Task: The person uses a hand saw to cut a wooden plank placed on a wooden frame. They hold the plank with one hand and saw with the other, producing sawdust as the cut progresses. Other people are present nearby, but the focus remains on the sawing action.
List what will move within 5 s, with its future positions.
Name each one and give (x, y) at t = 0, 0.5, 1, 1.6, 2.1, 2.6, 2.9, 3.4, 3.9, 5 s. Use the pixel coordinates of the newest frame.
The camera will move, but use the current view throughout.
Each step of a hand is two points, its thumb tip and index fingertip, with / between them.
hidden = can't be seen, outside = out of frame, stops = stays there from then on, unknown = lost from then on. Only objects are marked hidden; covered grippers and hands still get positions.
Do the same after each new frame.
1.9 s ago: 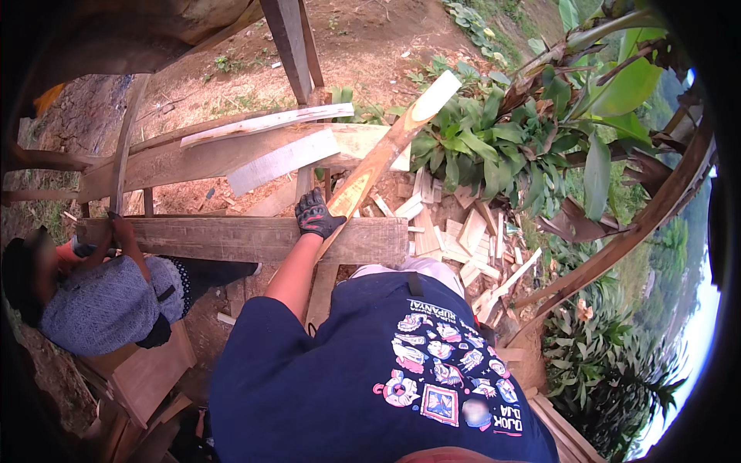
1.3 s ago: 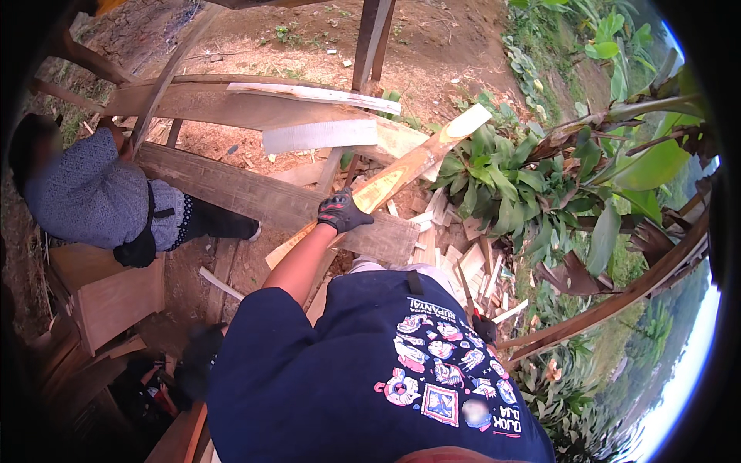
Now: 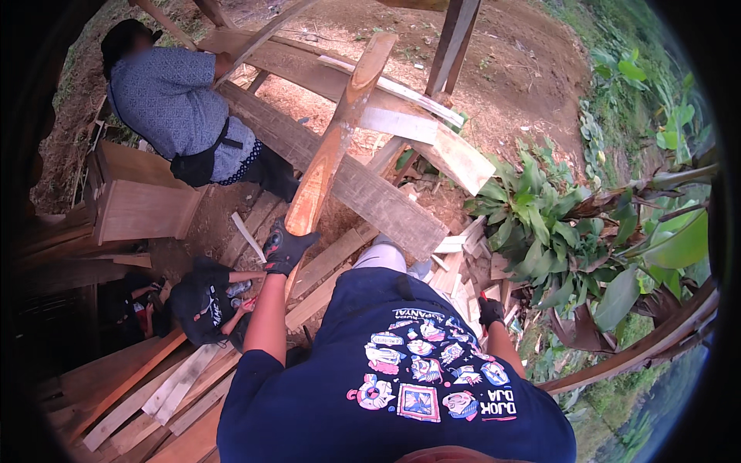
long orange-brown wooden plank: (326, 160) (338, 137) (344, 139) (343, 132) (343, 132) (343, 132) (343, 132) (343, 132) (343, 132) (345, 148)
short pale wooden board: (388, 122) (388, 122) (388, 122) (384, 127) (388, 122) (426, 124) (437, 143) (442, 148) stops
hand saw with red handle: (482, 296) (468, 328) (452, 344) (431, 365) (431, 359) (432, 352) (433, 349) (447, 324) (460, 302) (489, 277)
left hand: (318, 237)/(289, 218) (320, 183)/(299, 165) (320, 188)/(300, 171) (391, 138)/(394, 116) (394, 132)/(395, 120) (408, 144)/(423, 120) (447, 157)/(460, 144) (444, 177)/(454, 161) (361, 235)/(360, 217) (316, 228)/(285, 206)
right hand: (480, 298)/(482, 307) (464, 341)/(464, 351) (436, 354)/(435, 357) (419, 371)/(419, 373) (420, 366)/(421, 367) (426, 356)/(428, 356) (422, 362)/(425, 362) (429, 366)/(433, 365) (467, 333)/(469, 327) (497, 285)/(498, 295)

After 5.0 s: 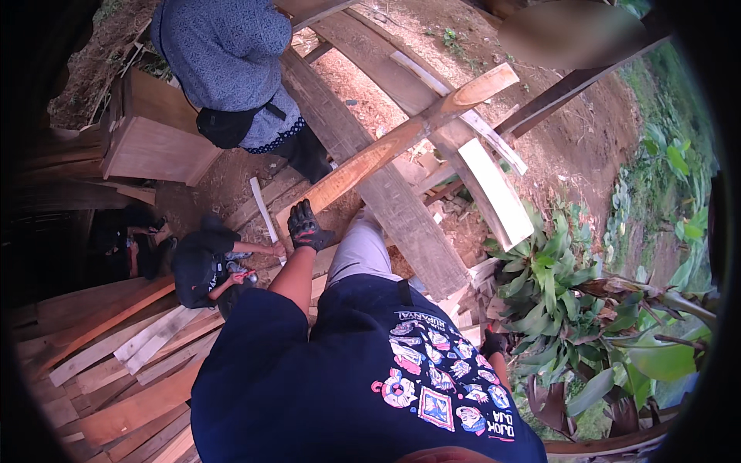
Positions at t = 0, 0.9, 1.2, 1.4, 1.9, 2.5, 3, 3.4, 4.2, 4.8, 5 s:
long orange-brown wooden plank: (382, 150) (384, 162) (385, 156) (388, 152) (386, 141) (372, 135) (389, 146) (388, 160) stops
hand saw with red handle: (483, 322) (473, 318) (463, 324) (458, 328) (462, 324) (501, 299) (526, 267) (407, 171) (365, 130) (365, 132) (374, 141)
left hand: (333, 234)/(306, 201) (329, 191)/(318, 169) (334, 194)/(318, 169) (337, 198)/(320, 174) (333, 199)/(310, 167) (330, 220)/(302, 198) (349, 148)/(326, 144) stops
right hand: (488, 332)/(486, 341) (475, 328)/(476, 337) (467, 337)/(469, 345) (463, 343)/(464, 350) (460, 343)/(461, 348) (503, 330)/(496, 333) (538, 323)/(538, 316) (434, 218)/(441, 210) (387, 155)/(389, 153) (386, 157)/(391, 154) (399, 174)/(402, 171)

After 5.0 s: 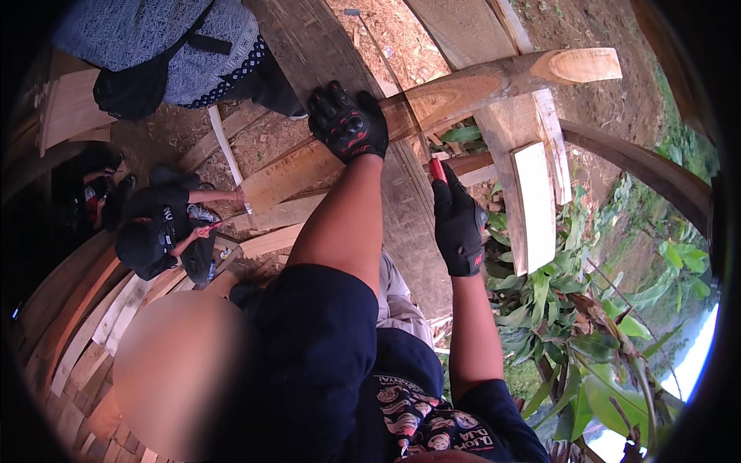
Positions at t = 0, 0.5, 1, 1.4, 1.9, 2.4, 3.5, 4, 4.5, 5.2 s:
hand saw with red handle: (409, 106) (476, 168) (402, 79) (395, 81) (402, 96) (419, 131) (409, 92) (412, 113) (444, 179) (462, 186)
right hand: (439, 181)/(443, 167) (481, 255)/(480, 234) (428, 141)/(432, 129) (425, 136)/(428, 125) (430, 151)/(435, 141) (447, 210)/(452, 192) (437, 152)/(435, 142) (436, 181)/(439, 161) (460, 270)/(464, 254) (453, 272)/(465, 254)

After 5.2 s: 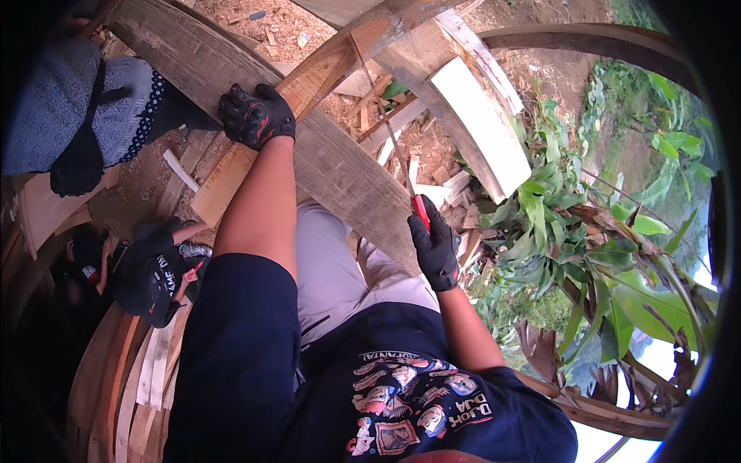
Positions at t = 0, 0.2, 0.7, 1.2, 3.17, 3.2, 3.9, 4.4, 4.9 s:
long orange-brown wooden plank: (315, 79) (318, 81) (320, 78) (321, 77) (320, 74) (318, 75) (321, 69) (328, 62) (332, 68)
hand saw with red handle: (391, 133) (398, 136) (412, 133) (414, 131) (392, 130) (390, 131) (393, 130) (394, 130) (379, 133)
left hand: (261, 90)/(233, 90) (266, 86)/(239, 87) (274, 80)/(243, 81) (273, 80)/(242, 81) (267, 80)/(240, 82) (268, 81)/(240, 82) (308, 118)/(272, 86) (274, 82)/(257, 83) (259, 92)/(226, 95)
right hand: (412, 221)/(422, 199) (416, 217)/(423, 199) (427, 203)/(424, 197) (431, 200)/(426, 197) (407, 199)/(407, 202) (406, 199)/(406, 202) (404, 201)/(407, 197) (409, 210)/(413, 191) (422, 241)/(433, 204)

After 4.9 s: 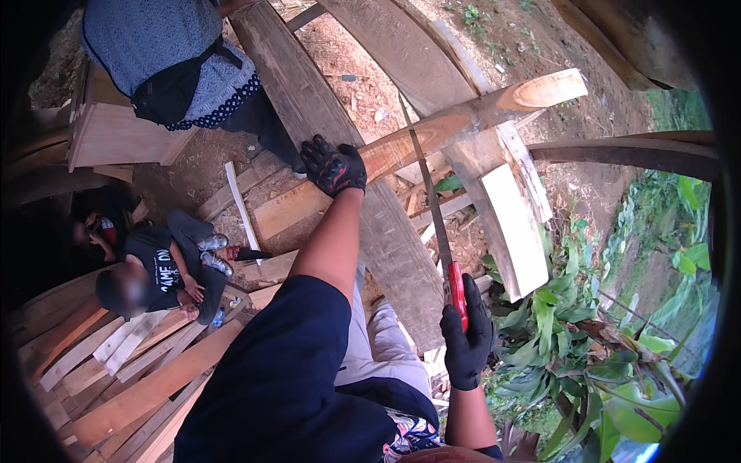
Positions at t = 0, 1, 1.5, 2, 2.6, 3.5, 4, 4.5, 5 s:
hand saw with red handle: (434, 208) (407, 174) (393, 149) (395, 146) (415, 187) (385, 152) (417, 192) (425, 193) (392, 149)
right hand: (446, 306)/(462, 279) (434, 252)/(444, 223) (418, 211)/(428, 189) (419, 205)/(429, 184) (443, 269)/(456, 240) (402, 216)/(411, 182) (453, 277)/(454, 248) (467, 282)/(471, 252) (427, 204)/(428, 181)

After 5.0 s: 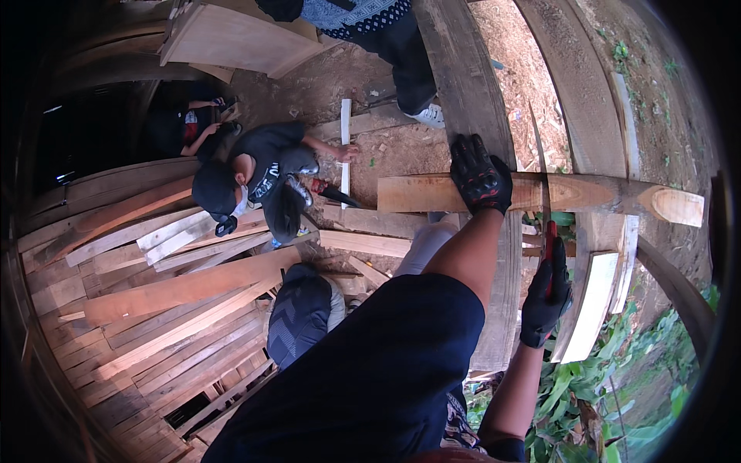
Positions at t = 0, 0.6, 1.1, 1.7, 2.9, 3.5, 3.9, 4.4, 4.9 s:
hand saw with red handle: (545, 194) (551, 189) (550, 255) (547, 163) (569, 261) (552, 172) (549, 173) (550, 183) (550, 197)
left hand: (494, 157)/(474, 134) (494, 157)/(474, 134) (489, 154)/(472, 132) (494, 158)/(474, 134) (490, 156)/(471, 133) (492, 156)/(474, 132) (493, 152)/(476, 133) (512, 180)/(497, 170) (512, 169)/(494, 145)
right hand: (549, 265)/(559, 243) (545, 258)/(559, 235) (529, 354)/(548, 331) (556, 220)/(564, 200) (558, 358)/(569, 333) (548, 226)/(557, 206) (561, 224)/(565, 207) (555, 229)/(562, 211) (543, 254)/(560, 231)

